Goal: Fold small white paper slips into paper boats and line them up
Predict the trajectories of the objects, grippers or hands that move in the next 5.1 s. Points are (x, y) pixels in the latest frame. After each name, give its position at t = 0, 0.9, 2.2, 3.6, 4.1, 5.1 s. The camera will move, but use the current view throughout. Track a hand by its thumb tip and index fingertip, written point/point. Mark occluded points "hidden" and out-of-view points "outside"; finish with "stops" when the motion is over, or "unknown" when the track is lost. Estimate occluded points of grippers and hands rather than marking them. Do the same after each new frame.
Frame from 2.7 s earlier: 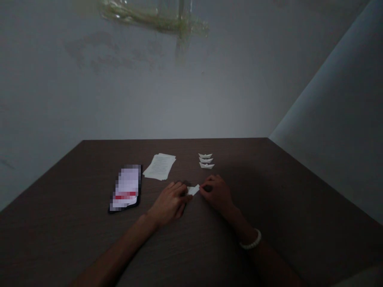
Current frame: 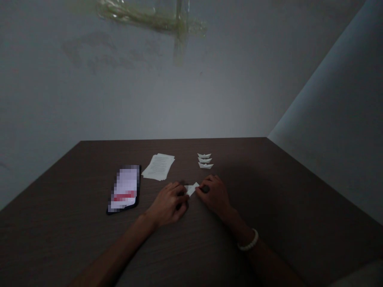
left hand: (186, 203)/(190, 203) (186, 203)/(189, 204) (183, 193)/(187, 185) (185, 196)/(189, 195) (185, 196)/(189, 195) (185, 197)/(188, 199)
right hand: (198, 187)/(200, 189) (200, 184)/(201, 184) (194, 192)/(195, 192) (198, 192)/(190, 192) (203, 191)/(200, 191) (196, 195)/(192, 196)

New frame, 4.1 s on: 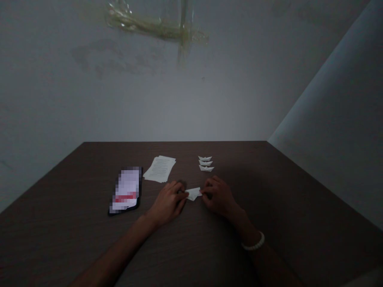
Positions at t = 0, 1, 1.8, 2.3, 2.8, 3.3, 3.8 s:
left hand: (186, 198)/(189, 198) (185, 199)/(188, 201) (183, 197)/(186, 198) (182, 195)/(185, 197) (175, 195)/(186, 195) (179, 195)/(186, 196) (183, 197)/(186, 195)
right hand: (204, 194)/(200, 194) (197, 197)/(193, 199) (199, 202)/(186, 202) (198, 203)/(184, 200) (198, 205)/(183, 200) (199, 203)/(186, 203) (199, 203)/(188, 204)

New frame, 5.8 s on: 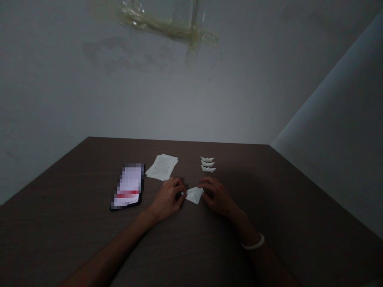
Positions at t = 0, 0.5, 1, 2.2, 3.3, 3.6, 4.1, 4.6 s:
left hand: (185, 195)/(187, 195) (190, 204)/(191, 201) (191, 205)/(193, 199) (188, 198)/(191, 196) (190, 209)/(193, 205) (190, 210)/(195, 205) (190, 210)/(197, 204) (192, 210)/(197, 202)
right hand: (205, 194)/(198, 188) (204, 194)/(198, 193) (205, 195)/(197, 195) (202, 200)/(196, 197) (199, 197)/(198, 198) (198, 197)/(198, 198) (198, 197)/(198, 197) (201, 190)/(201, 191)

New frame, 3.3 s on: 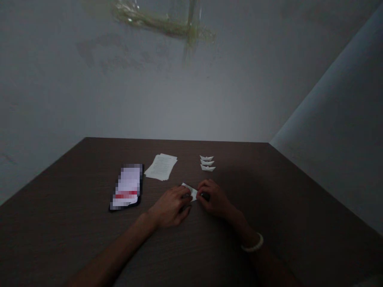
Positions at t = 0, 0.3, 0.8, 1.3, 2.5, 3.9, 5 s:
right hand: (199, 197)/(198, 197) (198, 197)/(198, 198) (198, 196)/(197, 197) (201, 189)/(201, 190) (200, 192)/(200, 192) (198, 195)/(197, 194) (202, 189)/(201, 189)

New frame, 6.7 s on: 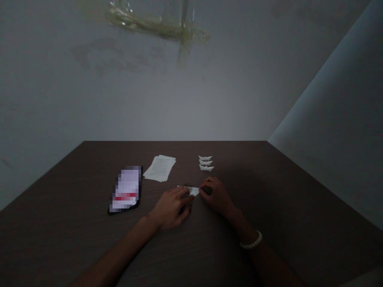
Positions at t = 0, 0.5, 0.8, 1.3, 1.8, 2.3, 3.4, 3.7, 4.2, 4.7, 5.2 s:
left hand: (190, 207)/(195, 200) (179, 193)/(189, 184) (183, 193)/(188, 187) (183, 192)/(186, 196) (185, 192)/(187, 195) (184, 194)/(187, 197) (185, 196)/(185, 195) (186, 194)/(186, 195) (185, 193)/(187, 195) (184, 192)/(186, 193) (182, 191)/(183, 194)
right hand: (201, 189)/(199, 189) (198, 193)/(197, 188) (198, 193)/(197, 191) (197, 192)/(196, 193) (192, 193)/(194, 192) (194, 196)/(194, 195) (194, 196)/(193, 192) (194, 193)/(192, 194) (198, 191)/(195, 192) stops

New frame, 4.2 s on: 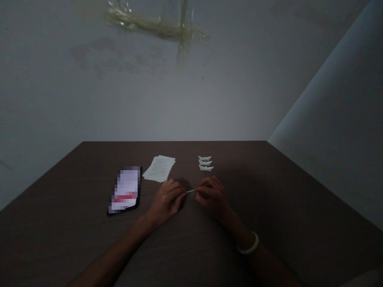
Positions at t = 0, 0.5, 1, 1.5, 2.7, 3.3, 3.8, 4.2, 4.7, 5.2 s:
small folded white paper slip: (190, 191) (189, 190) (189, 190) (189, 188) (191, 193) (188, 195) (188, 201) (189, 200) stops
left hand: (185, 193)/(187, 196) (184, 192)/(186, 194) (182, 192)/(183, 195) (182, 191)/(184, 188) (189, 203)/(193, 205) (189, 205)/(191, 208) (189, 202)/(192, 205) (186, 203)/(193, 205) (185, 206)/(192, 208) (185, 207)/(194, 207)
right hand: (198, 191)/(195, 192) (197, 192)/(193, 191) (199, 191)/(194, 193) (202, 187)/(198, 189) (194, 197)/(191, 197) (197, 196)/(194, 196) (194, 203)/(193, 203) (195, 198)/(194, 201) (196, 198)/(195, 200) (195, 197)/(195, 198)

